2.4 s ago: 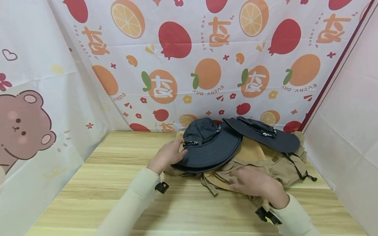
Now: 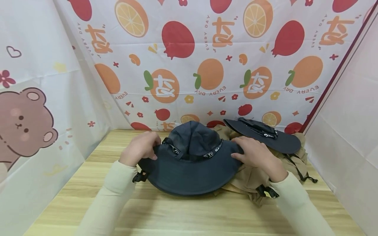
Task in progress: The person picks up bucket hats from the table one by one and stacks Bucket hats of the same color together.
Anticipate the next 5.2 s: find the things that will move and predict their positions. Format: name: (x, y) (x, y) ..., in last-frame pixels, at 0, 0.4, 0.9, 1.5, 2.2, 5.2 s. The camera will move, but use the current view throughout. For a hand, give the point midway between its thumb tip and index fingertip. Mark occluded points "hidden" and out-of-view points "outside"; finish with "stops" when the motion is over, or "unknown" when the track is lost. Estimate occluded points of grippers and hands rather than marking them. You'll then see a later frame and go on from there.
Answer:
dark navy bucket hat with lettered band: (191, 157) (187, 160) (176, 159) (160, 156) (137, 150) (136, 156)
left hand: (147, 154) (141, 155) (129, 154) (111, 147) (89, 133) (93, 142)
right hand: (222, 150) (221, 153) (216, 154) (202, 152) (176, 148) (166, 149)

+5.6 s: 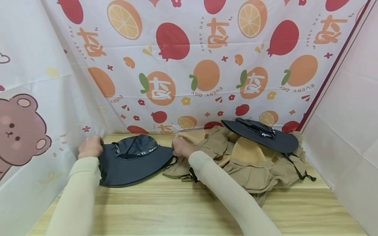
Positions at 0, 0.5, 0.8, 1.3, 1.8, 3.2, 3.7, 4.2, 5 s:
dark navy bucket hat with chin cord: (259, 134) (259, 134) (259, 134) (259, 134) (259, 134) (255, 130) (236, 131) (237, 139) (238, 142)
left hand: (89, 145) (94, 150) (97, 153) (109, 139) (145, 134) (162, 151) (167, 146) (179, 140) (194, 142)
right hand: (166, 150) (165, 153) (166, 153) (165, 146) (189, 143) (257, 142) (247, 142) (241, 153) (237, 161)

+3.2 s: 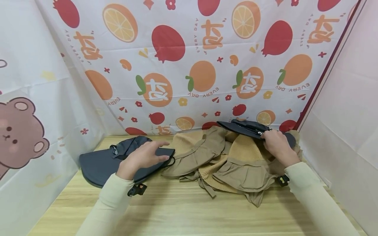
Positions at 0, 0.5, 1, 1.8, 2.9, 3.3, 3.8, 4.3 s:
dark navy bucket hat with chin cord: (251, 130) (233, 130) (233, 138) (234, 141) (238, 137) (239, 137) (229, 145) (210, 146)
left hand: (159, 151) (164, 146) (176, 141) (191, 142) (195, 134) (185, 135) (172, 138) (152, 136)
right hand: (254, 141) (243, 141) (237, 153) (234, 160) (247, 129) (263, 118) (261, 135) (250, 140)

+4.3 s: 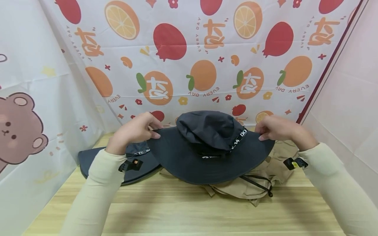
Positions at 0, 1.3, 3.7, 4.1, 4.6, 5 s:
dark navy bucket hat with chin cord: (210, 145) (142, 134) (124, 148) (125, 150) (130, 151) (131, 152)
left hand: (152, 135) (75, 118) (69, 133) (71, 132) (74, 135) (76, 138)
right hand: (250, 140) (192, 127) (161, 136) (161, 138) stops

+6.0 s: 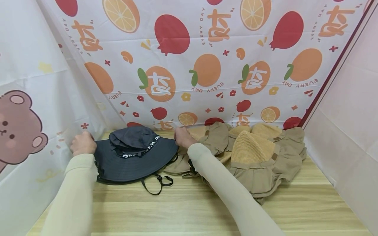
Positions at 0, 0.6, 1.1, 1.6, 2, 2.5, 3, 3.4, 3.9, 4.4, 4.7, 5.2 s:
khaki bucket hat with woven crown: (186, 155) (186, 155) (186, 155) (186, 155) (186, 155) (186, 155) (186, 155) (186, 155) (208, 149) (210, 149) stops
left hand: (79, 142) (82, 141) (106, 122) (143, 136) (158, 148) (164, 164) (165, 169) (166, 169) (170, 167) (174, 162) (172, 157) (176, 150)
right hand: (165, 140) (167, 143) (163, 137) (186, 140) (214, 143) (222, 144) (222, 144) (222, 145) (223, 144) stops

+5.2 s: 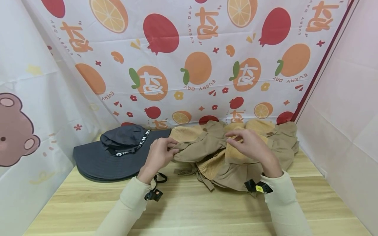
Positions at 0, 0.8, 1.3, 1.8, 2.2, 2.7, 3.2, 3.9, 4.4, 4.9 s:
khaki bucket hat with woven crown: (197, 141) (195, 140) (186, 144) (187, 151) (186, 157) (175, 148) (176, 156) (176, 162) (172, 179) (168, 191)
left hand: (169, 147) (169, 143) (152, 143) (142, 146) (132, 145) (126, 143) (121, 143) (117, 146) (118, 167) (119, 178)
right hand: (217, 139) (218, 138) (218, 138) (211, 143) (208, 145) (207, 143) (200, 148) (210, 156) (203, 166) (195, 183)

